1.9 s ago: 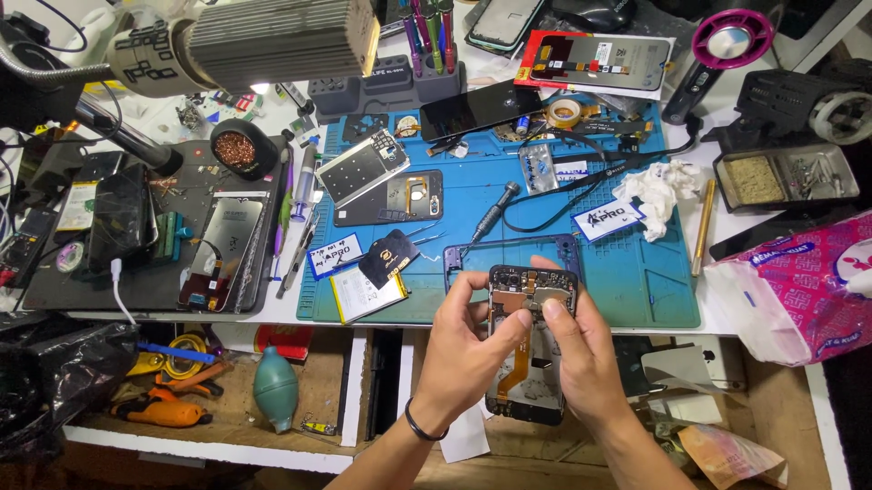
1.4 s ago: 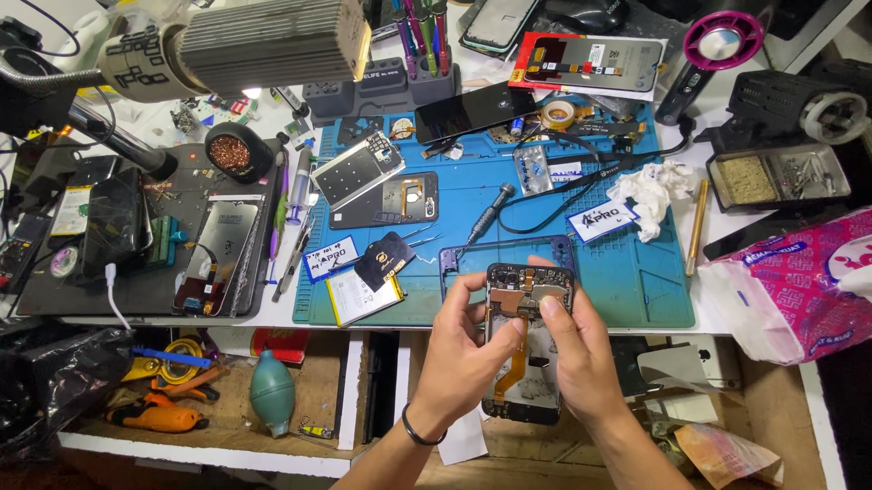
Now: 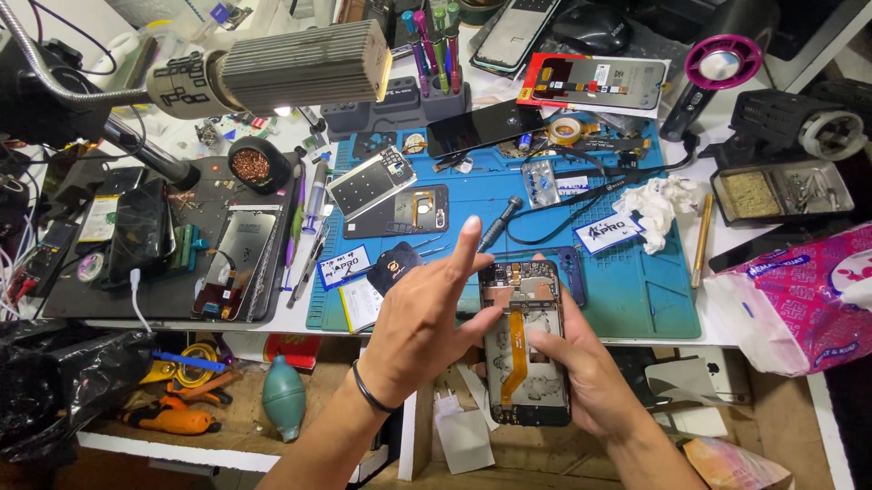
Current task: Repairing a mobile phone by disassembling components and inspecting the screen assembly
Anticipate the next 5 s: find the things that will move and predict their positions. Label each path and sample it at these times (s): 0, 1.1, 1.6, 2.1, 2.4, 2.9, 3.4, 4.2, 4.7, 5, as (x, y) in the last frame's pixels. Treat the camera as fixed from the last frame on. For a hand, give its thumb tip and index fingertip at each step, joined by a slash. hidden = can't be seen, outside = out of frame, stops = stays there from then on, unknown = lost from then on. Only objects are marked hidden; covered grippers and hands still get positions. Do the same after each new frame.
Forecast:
phone chassis with orange ribbon cable: (526, 343) (524, 346) (524, 347) (525, 350) (524, 352) (528, 348) (528, 349) (547, 325) (561, 299) (581, 287)
phone motherboard with copper shields: (520, 287) (519, 289) (519, 289) (518, 292) (518, 290) (475, 172) (496, 131) stops
left hand: (501, 303)/(471, 230) (493, 292)/(481, 237) (499, 302)/(477, 242) (503, 318)/(476, 239) (500, 304)/(466, 254) (467, 188)/(425, 116) (490, 145)/(477, 76) (505, 372)/(512, 353) (543, 370)/(541, 346) (555, 371)/(554, 346)
right hand: (529, 329)/(535, 260) (526, 336)/(523, 275) (539, 314)/(530, 276) (542, 316)/(532, 285) (544, 315)/(529, 283) (532, 322)/(519, 287) (535, 326)/(524, 284) (549, 325)/(558, 267) (543, 326)/(594, 245) (575, 326)/(614, 249)

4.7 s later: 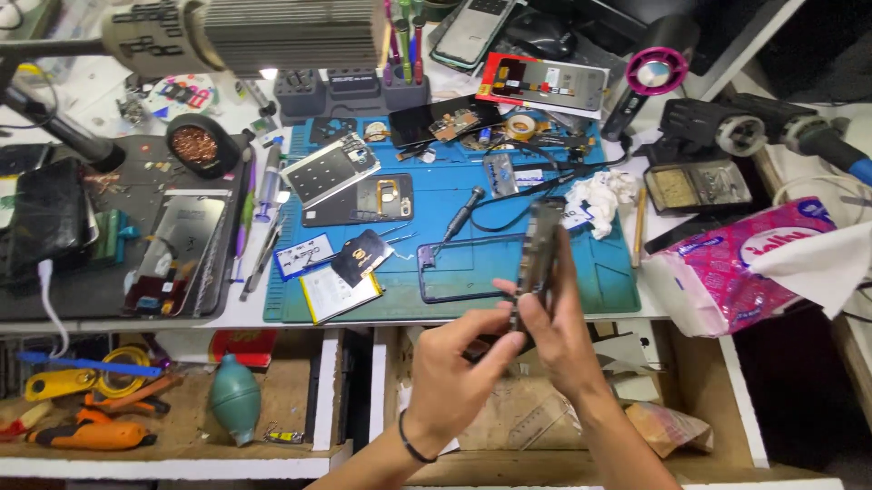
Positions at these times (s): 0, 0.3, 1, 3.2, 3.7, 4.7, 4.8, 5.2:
phone chassis with orange ribbon cable: (535, 272) (556, 258) (546, 259) (584, 255) (593, 260) (602, 258) (602, 262) (542, 280)
orange and black rotary tool: (93, 436) (93, 436) (93, 436) (323, 404) (461, 373) (420, 373) (414, 380) (402, 378)
left hand: (521, 338)/(518, 317) (536, 336)/(533, 314) (526, 338)/(524, 308) (317, 418)/(344, 400) (491, 438)/(471, 355) (452, 442)/(423, 346) (452, 446)/(408, 343) (430, 442)/(392, 343)
right hand: (523, 296)/(560, 225) (553, 294)/(580, 226) (525, 295)/(558, 237) (623, 276)/(550, 225) (621, 277)/(557, 230) (638, 280)/(564, 224) (636, 283)/(563, 226) (524, 320)/(557, 240)

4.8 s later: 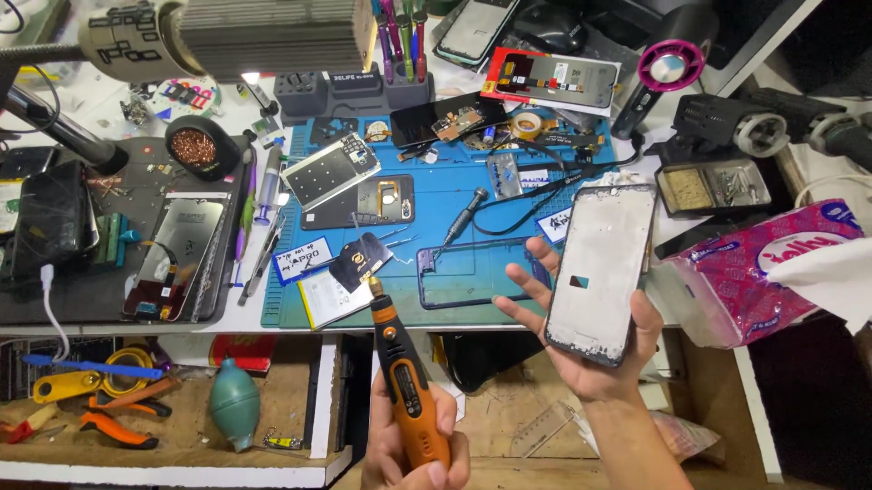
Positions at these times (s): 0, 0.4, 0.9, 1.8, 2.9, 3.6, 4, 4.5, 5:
phone chassis with orange ribbon cable: (601, 274) (539, 291) (537, 287) (594, 286) (602, 285) (597, 284) (595, 285) (583, 293) (578, 296)
orange and black rotary tool: (407, 392) (414, 395) (417, 390) (416, 385) (464, 409) (450, 405) (462, 419) (444, 397) (447, 378)
left hand: (445, 460)/(403, 352) (422, 455)/(387, 353) (420, 449)/(388, 353) (452, 448)/(431, 343) (464, 436)/(463, 376) (442, 432)/(445, 376) (450, 444)/(456, 390) (445, 424)/(453, 371) (451, 400)/(457, 348)
right hand: (635, 297)/(562, 234) (520, 332)/(556, 248) (517, 337)/(549, 238) (634, 294)/(574, 241) (652, 302)/(573, 241) (652, 287)/(566, 240) (649, 294)/(567, 240) (633, 300)/(550, 250) (627, 302)/(545, 252)

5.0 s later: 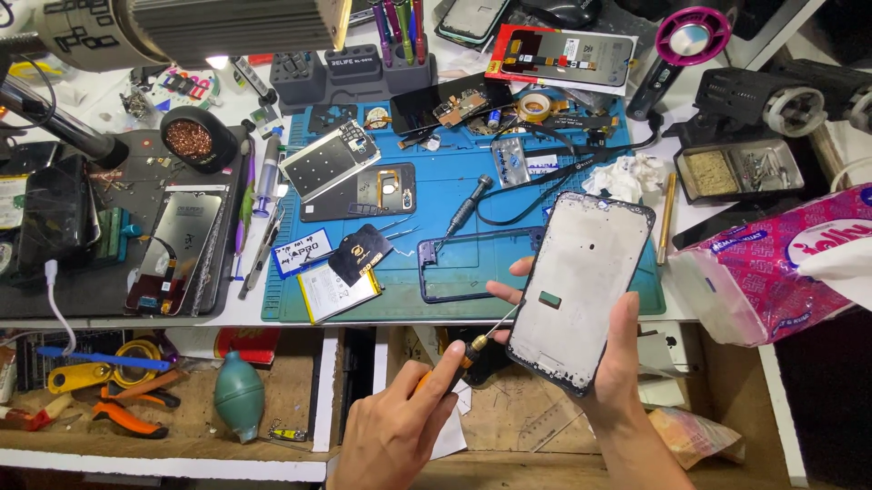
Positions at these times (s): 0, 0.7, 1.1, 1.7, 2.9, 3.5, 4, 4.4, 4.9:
phone chassis with orange ribbon cable: (580, 291) (565, 302) (560, 307) (553, 312) (567, 300) (561, 308) (555, 317) (557, 317) (544, 323)
orange and black rotary tool: (433, 381) (422, 384) (421, 366) (424, 333) (425, 393) (422, 355) (405, 329) (383, 337) (387, 334)
left hand: (450, 397)/(455, 344) (440, 398)/(446, 349) (441, 378)/(444, 329) (446, 340)/(447, 291) (443, 406)/(444, 360) (442, 365)/(445, 316) (427, 338)/(432, 288) (406, 346)/(404, 296) (406, 346)/(417, 296)
right hand: (632, 299)/(546, 244) (621, 296)/(525, 255) (611, 303)/(523, 253) (601, 308)/(519, 256) (618, 295)/(527, 260) (616, 300)/(524, 253) (609, 304)/(514, 268) (611, 301)/(514, 270) (596, 307)/(501, 287)

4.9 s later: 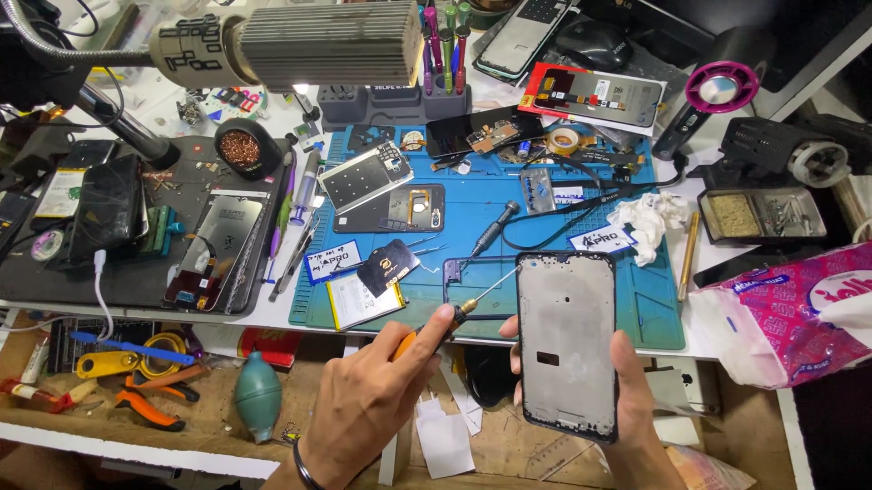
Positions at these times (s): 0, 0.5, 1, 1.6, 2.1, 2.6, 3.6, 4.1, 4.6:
phone chassis with orange ribbon cable: (567, 344) (566, 350) (562, 358) (550, 368) (549, 370) (549, 367) (553, 354) (573, 265) (553, 306)
orange and black rotary tool: (413, 343) (386, 330) (356, 340) (346, 323) (349, 321) (334, 339) (343, 308) (427, 385) (394, 276)
left hand: (429, 356)/(446, 309) (401, 333)/(428, 300) (342, 335)/(407, 317) (339, 324)/(396, 308) (340, 321)/(400, 306) (315, 337)/(385, 319) (360, 316)/(385, 279) (438, 399)/(428, 352) (421, 286)/(432, 248)
right hand: (620, 333)/(526, 307) (617, 328)/(519, 323) (586, 314)/(506, 325) (565, 321)/(492, 342) (564, 325)/(488, 349) (563, 322)/(491, 340) (578, 313)/(501, 326) (623, 250)/(533, 226) (602, 288)/(517, 265)

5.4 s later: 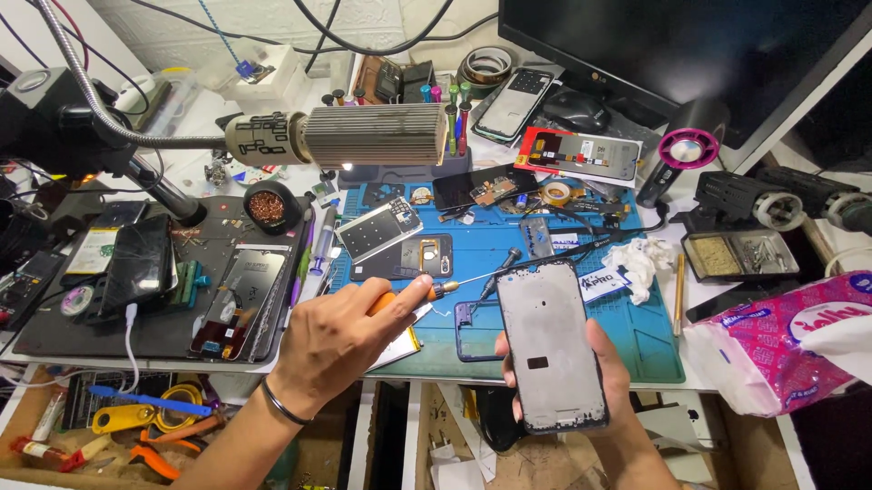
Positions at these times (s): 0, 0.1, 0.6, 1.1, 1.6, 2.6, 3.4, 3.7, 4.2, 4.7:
left hand: (411, 303)/(430, 277) (414, 304)/(431, 278) (413, 305)/(429, 281) (412, 302)/(429, 279) (408, 305)/(426, 281) (411, 306)/(427, 282) (410, 306)/(428, 285) (411, 305)/(428, 283) (415, 321)/(424, 287) (414, 301)/(431, 280)
right hand: (590, 323)/(507, 323) (589, 323)/(507, 323) (583, 324)/(503, 325) (581, 324)/(501, 326) (580, 324)/(501, 327) (578, 324)/(499, 329) (574, 326)/(497, 330) (574, 326)/(496, 329) (573, 313)/(501, 316) (565, 312)/(495, 320)

